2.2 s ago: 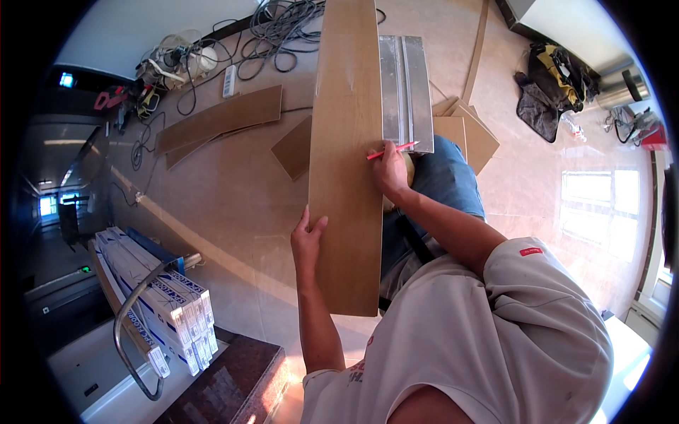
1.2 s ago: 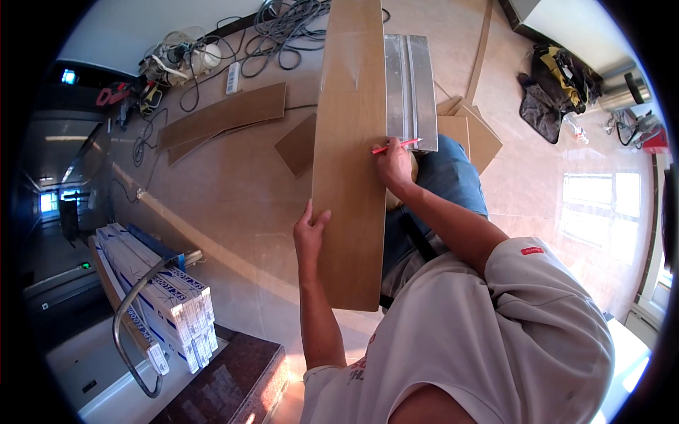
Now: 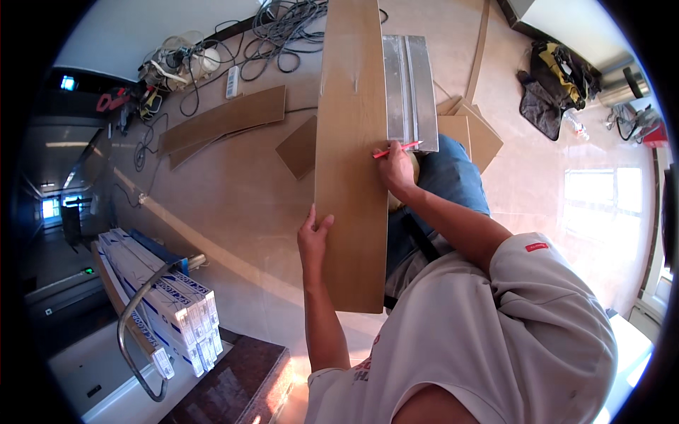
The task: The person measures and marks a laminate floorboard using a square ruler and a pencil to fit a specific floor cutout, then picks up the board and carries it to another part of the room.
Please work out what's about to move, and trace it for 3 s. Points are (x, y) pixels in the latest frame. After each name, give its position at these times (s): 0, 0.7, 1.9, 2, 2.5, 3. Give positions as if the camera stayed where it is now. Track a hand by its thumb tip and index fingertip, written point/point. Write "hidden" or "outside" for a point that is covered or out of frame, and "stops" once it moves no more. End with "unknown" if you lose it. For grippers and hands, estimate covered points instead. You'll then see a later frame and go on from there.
long wood-grain laminate floorboard: (351, 147) (351, 152) (349, 162) (351, 161) (385, 150) (461, 150)
red pencil: (397, 149) (396, 159) (399, 150) (398, 126) (454, 98) (513, 121)
left hand: (332, 216)/(314, 205) (331, 224)/(314, 212) (326, 230)/(307, 219) (327, 232)/(306, 219) (329, 298)/(301, 274) (309, 337)/(283, 345)
right hand: (376, 150)/(389, 149) (375, 160)/(389, 155) (379, 147)/(389, 142) (384, 123)/(387, 126) (440, 85)/(433, 95) (504, 103)/(491, 99)

